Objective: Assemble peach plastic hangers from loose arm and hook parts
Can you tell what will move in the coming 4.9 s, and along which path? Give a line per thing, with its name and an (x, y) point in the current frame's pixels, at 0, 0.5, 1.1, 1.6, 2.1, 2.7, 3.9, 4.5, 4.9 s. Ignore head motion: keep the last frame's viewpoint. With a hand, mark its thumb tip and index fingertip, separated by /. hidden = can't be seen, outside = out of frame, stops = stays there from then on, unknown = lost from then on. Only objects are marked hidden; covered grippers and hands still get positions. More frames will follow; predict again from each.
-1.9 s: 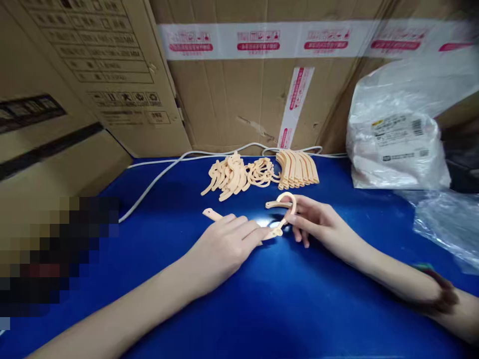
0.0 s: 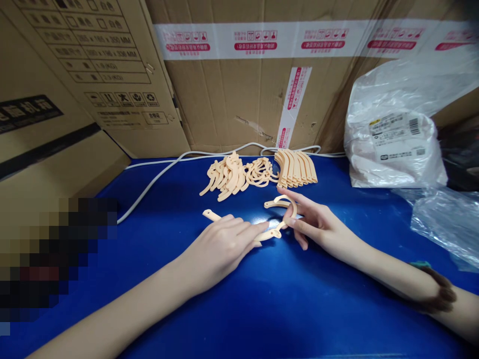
peach plastic hanger hook: (287, 207) (290, 205) (266, 194) (243, 193) (228, 193) (252, 194) (248, 195) (252, 193) (253, 193)
long peach hanger arm: (241, 229) (238, 228) (243, 239) (227, 250) stops
long peach hanger arm: (287, 205) (287, 205) (287, 205) (287, 205) (287, 205) (289, 205) (291, 227) (291, 239) (293, 235)
left hand: (261, 242)/(268, 227) (259, 238)/(267, 225) (263, 242)/(263, 221) (249, 217)/(250, 215) (251, 220)/(250, 218) (255, 216)/(258, 212) (252, 213)/(257, 208) (257, 216)/(261, 213) (256, 216)/(261, 214)
right hand: (286, 219)/(276, 189) (286, 218)/(277, 190) (301, 205)/(303, 219) (294, 210)/(298, 215) (295, 205)/(302, 218) (299, 209)/(305, 224) (288, 216)/(296, 236) (284, 239)/(294, 255) (281, 237)/(276, 236)

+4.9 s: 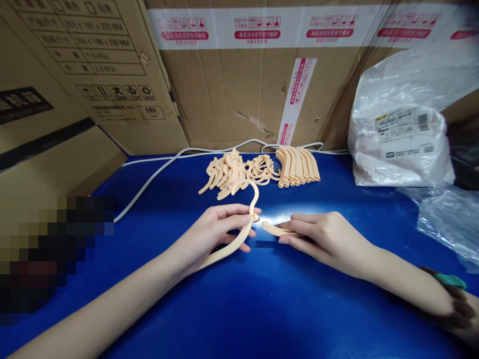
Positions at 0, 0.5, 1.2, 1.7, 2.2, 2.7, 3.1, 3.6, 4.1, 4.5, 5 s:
peach plastic hanger hook: (254, 192) (256, 194) (256, 195) (258, 197) (258, 199) (258, 198) (260, 200) (260, 201) (259, 199) (260, 198) (263, 201)
long peach hanger arm: (296, 235) (294, 234) (294, 233) (294, 233) (293, 240) (292, 244) (292, 244) (292, 245) (291, 245) (291, 246) (293, 249)
left hand: (258, 217)/(263, 213) (259, 216)/(266, 217) (260, 218)/(268, 218) (261, 219)/(269, 221) (262, 225)/(265, 227) (261, 226)/(265, 226) (262, 228)/(266, 229) (262, 226)/(266, 228) (264, 227)/(265, 229) (264, 229)/(264, 232) (263, 232)/(265, 238)
right hand: (284, 238)/(278, 236) (283, 235)/(273, 230) (284, 235)/(272, 227) (283, 235)/(272, 227) (285, 242)/(270, 230) (284, 246)/(267, 233) (285, 245)/(267, 234) (286, 246)/(269, 236) (285, 247)/(269, 238) (283, 247)/(267, 239) (281, 251)/(273, 245)

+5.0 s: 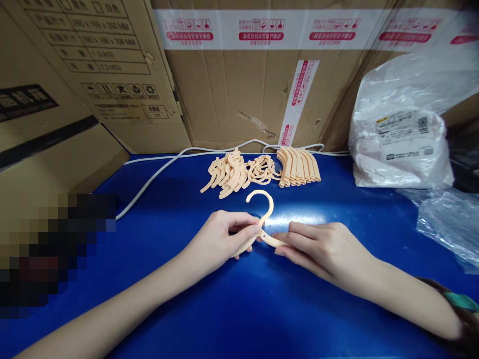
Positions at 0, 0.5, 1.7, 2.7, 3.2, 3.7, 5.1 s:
peach plastic hanger hook: (265, 200) (267, 201) (271, 199) (272, 201) (279, 201) (279, 200) (286, 201)
long peach hanger arm: (233, 254) (233, 255) (232, 250) (228, 239) (229, 239) (233, 238) (284, 224)
long peach hanger arm: (294, 247) (296, 248) (298, 240) (292, 211) (291, 204) (287, 200) (288, 189)
left hand: (265, 230)/(266, 237) (264, 230)/(270, 238) (266, 243)/(272, 229) (262, 232)/(267, 222) (266, 237)/(266, 230) (265, 242)/(274, 227) (253, 218)/(260, 213)
right hand: (283, 250)/(275, 244) (283, 250)/(273, 247) (284, 242)/(279, 240) (290, 236)/(273, 220) (291, 237)/(269, 213) (288, 228)/(280, 223) (305, 205)/(295, 203)

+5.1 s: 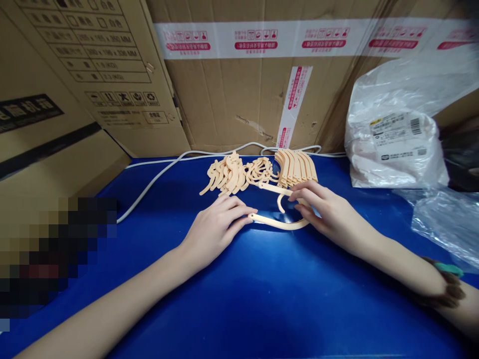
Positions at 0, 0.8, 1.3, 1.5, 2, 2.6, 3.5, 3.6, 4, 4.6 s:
peach plastic hanger hook: (281, 202) (280, 208) (279, 209) (280, 208) (279, 208) (287, 205) (290, 206) (295, 201) stops
long peach hanger arm: (280, 224) (284, 227) (284, 227) (283, 226) (283, 227) (290, 233) (291, 232) (294, 232) stops
long peach hanger arm: (284, 190) (284, 200) (283, 201) (283, 201) (284, 202) (293, 198) (295, 199) (302, 194) (299, 192) (302, 189)
short curved peach hanger piece: hidden hidden hidden hidden hidden hidden (221, 146) (220, 151) (248, 199) (257, 214)
left hand: (250, 219)/(257, 214) (253, 225)/(256, 222) (253, 226)/(257, 223) (252, 226)/(256, 223) (245, 207)/(247, 206) (240, 162)/(223, 170) (226, 144)/(223, 156) (231, 147)/(232, 160) (249, 200)/(254, 196) (260, 219)/(264, 214)
right hand: (300, 206)/(291, 204) (298, 206)/(289, 207) (296, 206)/(288, 206) (297, 206)/(287, 205) (283, 227)/(276, 220) (281, 238)/(282, 236) (283, 236)/(282, 235) (283, 236)/(287, 238) (282, 234)/(284, 234) (284, 231)/(287, 232)

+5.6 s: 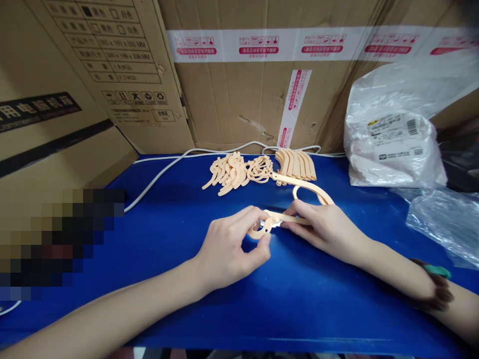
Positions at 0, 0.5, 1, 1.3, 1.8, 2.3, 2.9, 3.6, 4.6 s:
peach plastic hanger hook: (298, 191) (303, 192) (299, 199) (299, 200) (295, 190) (292, 195) (293, 199) (292, 203) (287, 213)
long peach hanger arm: (299, 220) (301, 223) (299, 224) (299, 222) (298, 214) (295, 219) (296, 226) (295, 231) (294, 235)
long peach hanger arm: (305, 184) (308, 184) (304, 192) (304, 192) (301, 181) (298, 187) (300, 191) (299, 194) (292, 208)
short curved peach hanger piece: (260, 233) (262, 235) (257, 229) (253, 224) (252, 214) (250, 214) (255, 225) (257, 230) hidden
left hand: (265, 234)/(269, 229) (269, 238)/(268, 232) (268, 230)/(264, 226) (262, 222)/(257, 218) (261, 213)/(257, 215) (258, 213)/(255, 220) (262, 229)/(255, 235) (265, 234)/(252, 235) (266, 237)/(248, 238)
right hand: (286, 222)/(288, 223) (287, 224)/(288, 221) (283, 229)/(282, 215) (284, 226)/(287, 223) (283, 221)/(288, 220) (282, 224)/(279, 222) (284, 231)/(275, 224) (284, 235)/(275, 228) (281, 240)/(287, 247)

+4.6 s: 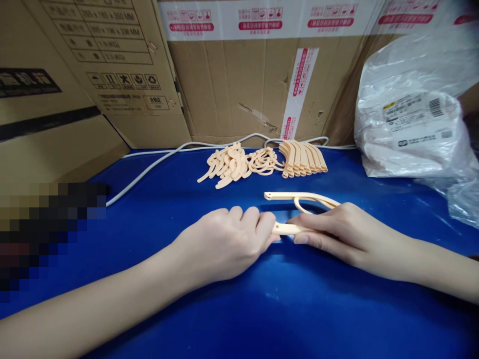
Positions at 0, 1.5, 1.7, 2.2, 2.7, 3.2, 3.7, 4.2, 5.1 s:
peach plastic hanger hook: (301, 203) (303, 198) (304, 197) (303, 197) (303, 197) (302, 196) (301, 193) (292, 187) (298, 198)
long peach hanger arm: (313, 231) (313, 233) (314, 232) (313, 232) (313, 233) (312, 233) (309, 224) (298, 213) (304, 234)
long peach hanger arm: (308, 196) (312, 185) (312, 185) (312, 185) (311, 184) (309, 183) (308, 182) (296, 176) (300, 185)
short curved peach hanger piece: hidden (261, 235) (262, 236) (261, 236) (260, 239) (261, 237) (259, 226) (254, 217) (255, 238)
left hand: (276, 234)/(252, 236) (269, 234)/(253, 239) (270, 235)/(254, 240) (269, 234)/(256, 242) (269, 236)/(251, 243) (271, 238)/(254, 242) (266, 227)/(257, 229) (261, 219)/(252, 220) (266, 244)/(255, 239)
right hand: (296, 238)/(303, 248) (297, 240)/(290, 234) (297, 239)/(291, 233) (296, 239)/(293, 235) (296, 239)/(289, 232) (296, 238)/(292, 235) (300, 233)/(294, 224) (312, 214)/(305, 207) (311, 203)/(305, 201)

